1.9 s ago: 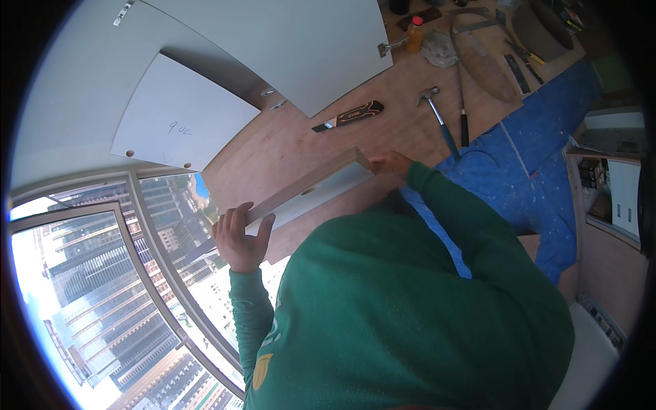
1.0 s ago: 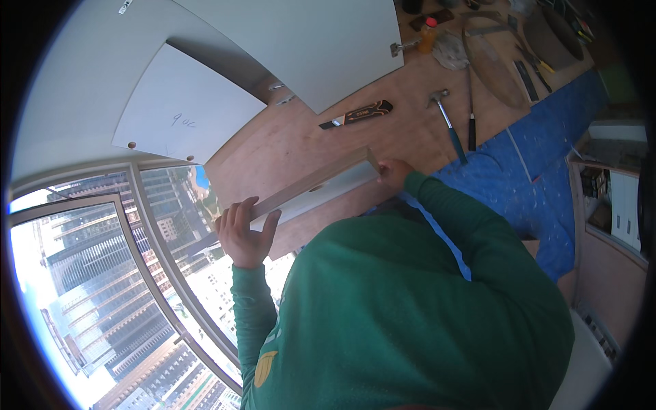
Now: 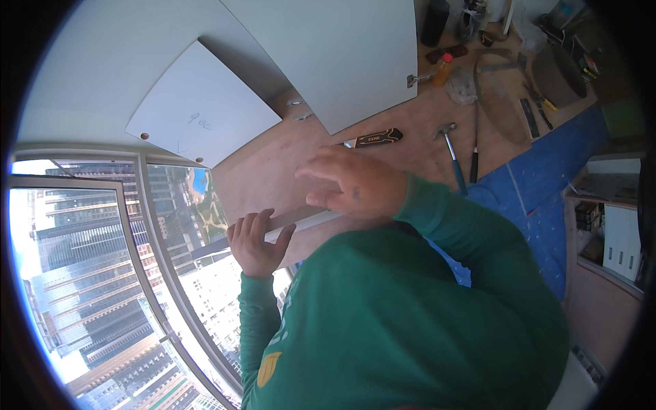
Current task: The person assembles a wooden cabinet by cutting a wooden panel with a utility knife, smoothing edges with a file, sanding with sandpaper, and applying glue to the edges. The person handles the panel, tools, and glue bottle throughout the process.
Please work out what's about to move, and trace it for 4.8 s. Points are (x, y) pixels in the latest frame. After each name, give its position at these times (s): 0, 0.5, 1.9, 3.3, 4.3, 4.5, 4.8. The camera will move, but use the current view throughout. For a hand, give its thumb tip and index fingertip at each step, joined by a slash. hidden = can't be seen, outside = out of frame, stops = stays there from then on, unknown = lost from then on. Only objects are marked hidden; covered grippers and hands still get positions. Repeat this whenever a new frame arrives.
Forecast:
plywood cabinet panel with white and woodgrain faces: (302, 217) (301, 220) (299, 200) (305, 210) (350, 190) (368, 187) (375, 189)
left hand: (291, 227)/(272, 214) (292, 228)/(271, 214) (292, 202)/(265, 201) (222, 264)/(217, 244) (338, 188)/(338, 167) (348, 179)/(387, 148) (360, 173)/(397, 143)
right hand: (314, 195)/(304, 169) (321, 223)/(325, 207) (367, 188)/(366, 169) (384, 173)/(375, 147) (430, 159)/(431, 170) (438, 159)/(438, 168) (442, 163)/(443, 168)

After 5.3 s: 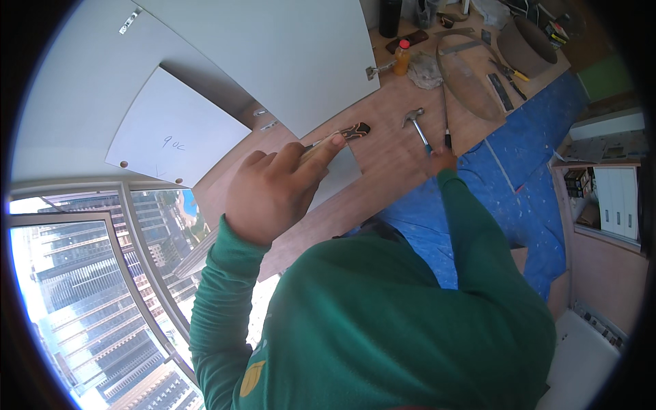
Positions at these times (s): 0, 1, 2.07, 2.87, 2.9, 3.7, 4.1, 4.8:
plywood cabinet panel with white and woodgrain faces: (326, 184) (282, 198) (277, 201) (278, 203) (278, 204) (272, 200) (279, 197) (282, 204)
long metal file with black handle: (446, 115) (439, 98) (354, 116) (302, 124) (295, 124) (314, 119) (284, 68) (308, 79)
left hand: (308, 170)/(339, 138) (276, 189)/(242, 203) (279, 176)/(242, 188) (280, 176)/(238, 194) (279, 176)/(238, 194) (277, 172)/(241, 184) (281, 175)/(240, 193) (283, 183)/(243, 196)
right hand: (435, 150)/(438, 149) (432, 139)/(435, 131) (415, 127)/(406, 109) (371, 118)/(365, 98) (366, 113)/(361, 93) (381, 112)/(374, 94) (331, 87)/(338, 86) (327, 97)/(335, 105)

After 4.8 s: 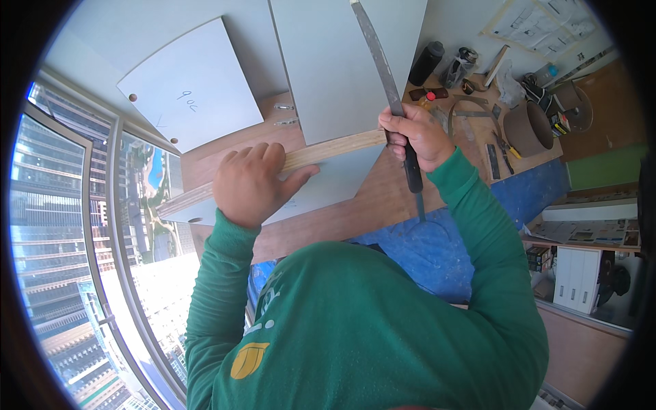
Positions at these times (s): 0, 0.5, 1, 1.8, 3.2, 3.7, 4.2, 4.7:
plywood cabinet panel with white and woodgrain faces: (304, 191) (309, 200) (310, 202) (311, 186) (269, 202) (289, 192) (307, 215) (207, 212)
long metal file with black handle: (393, 94) (384, 109) (391, 141) (369, 112) (396, 107) (397, 103) (402, 132) (406, 134)
left hand: (311, 172)/(270, 170) (317, 183)/(273, 183) (318, 187)/(273, 189) (316, 186)/(280, 182) (169, 217)/(183, 199) (262, 216)/(253, 167) (282, 233)/(303, 207) (190, 222)/(187, 199)
right hand: (380, 115)/(382, 124) (425, 139)/(413, 121) (433, 157)/(415, 137) (387, 141)/(392, 144) (398, 135)/(399, 138) (396, 139)/(398, 137) (412, 158)/(400, 165) (404, 152)/(398, 158)

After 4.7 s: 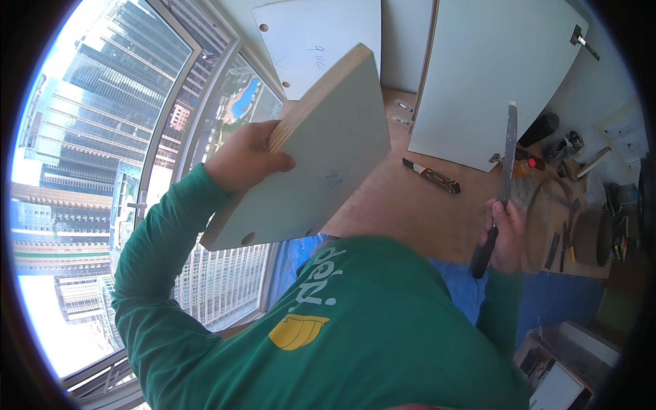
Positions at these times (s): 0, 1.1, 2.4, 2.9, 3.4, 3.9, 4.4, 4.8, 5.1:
plywood cabinet panel with white and woodgrain faces: (308, 164) (309, 152) (328, 145) (330, 146) (332, 146) (327, 145) (322, 145) (316, 144) (308, 140)
long metal file with black handle: (505, 187) (430, 167) (265, 230) (221, 199) (204, 202) (196, 212) (180, 220) (332, 248) (384, 261)
left hand: (288, 165)/(292, 143) (292, 111)/(285, 99) (354, 91)/(345, 85) (352, 79)/(354, 78) (345, 78)/(355, 73) (343, 80)/(353, 72) (336, 78)/(347, 74) (331, 83)/(337, 75) (326, 87)/(330, 77)
right hand: (497, 201)/(489, 204) (430, 207)/(423, 196) (363, 288)/(372, 252) (356, 258)/(363, 217) (351, 253)/(362, 214) (347, 259)/(356, 219) (335, 264)/(342, 224) (392, 241)/(403, 224) (402, 266)/(411, 256)

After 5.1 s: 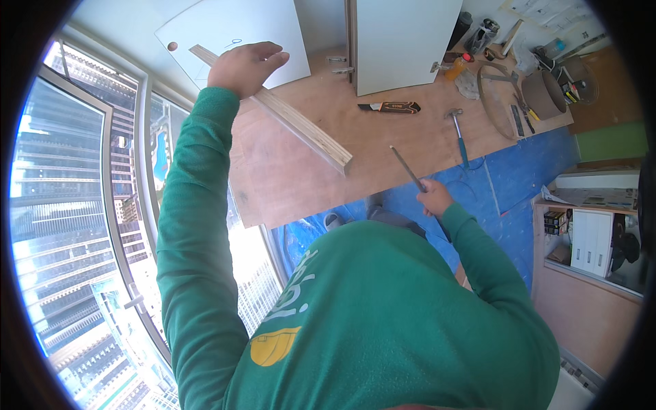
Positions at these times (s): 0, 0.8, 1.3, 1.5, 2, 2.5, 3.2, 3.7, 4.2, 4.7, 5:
plywood cabinet panel with white and woodgrain faces: (282, 116) (308, 90) (336, 59) (331, 53) (302, 102) (327, 86) (319, 121) (327, 111) (363, 111) (327, 140) (325, 138)
long metal file with black handle: (417, 182) (402, 146) (408, 144) (427, 148) (427, 148) (427, 148) (427, 148) (427, 148) (427, 148) (427, 148) (408, 148)
left hand: (283, 55)/(275, 50) (363, 145)/(346, 133) (288, 0)/(276, 19) outside (113, 84)/(113, 73) (205, 162)/(209, 153) (214, 133)/(235, 111) (209, 127)/(227, 123) (204, 134)/(212, 131) (203, 140)/(209, 135) (199, 136)/(205, 130)
right hand: (415, 193)/(415, 182) (415, 158)/(410, 145) (401, 162)/(403, 145) (392, 144)/(396, 121) (398, 134)/(390, 130) (415, 65)/(423, 59) (353, 104)/(381, 86) (361, 84)/(368, 72) (446, 75)/(441, 87) (429, 96)/(429, 104) (413, 158)/(414, 148)

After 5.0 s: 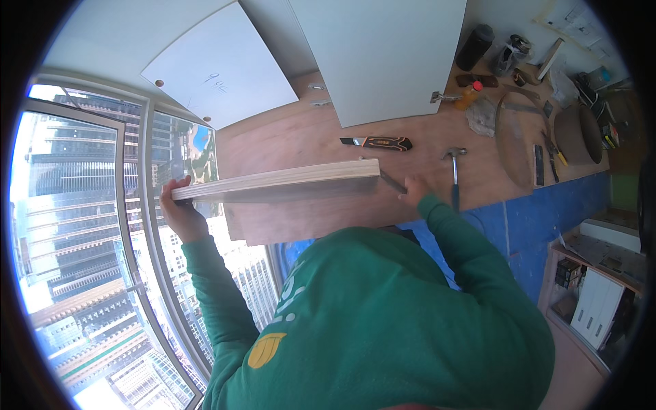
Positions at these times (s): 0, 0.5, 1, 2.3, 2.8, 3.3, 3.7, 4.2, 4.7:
plywood cabinet panel with white and woodgrain faces: (282, 184) (285, 189) (289, 181) (303, 178) (302, 174) (302, 178) stops
long metal file with black handle: (397, 186) (401, 184) (433, 181) (418, 202) (400, 192) (389, 204) (376, 202) (385, 216) (394, 223)
right hand: (401, 197)/(406, 185) (401, 192)/(405, 184) (422, 185)/(424, 193) (473, 212)/(440, 198) (458, 200)/(423, 181) (453, 213)/(415, 195) (442, 202)/(402, 185) (449, 220)/(413, 204) (449, 222)/(415, 205)

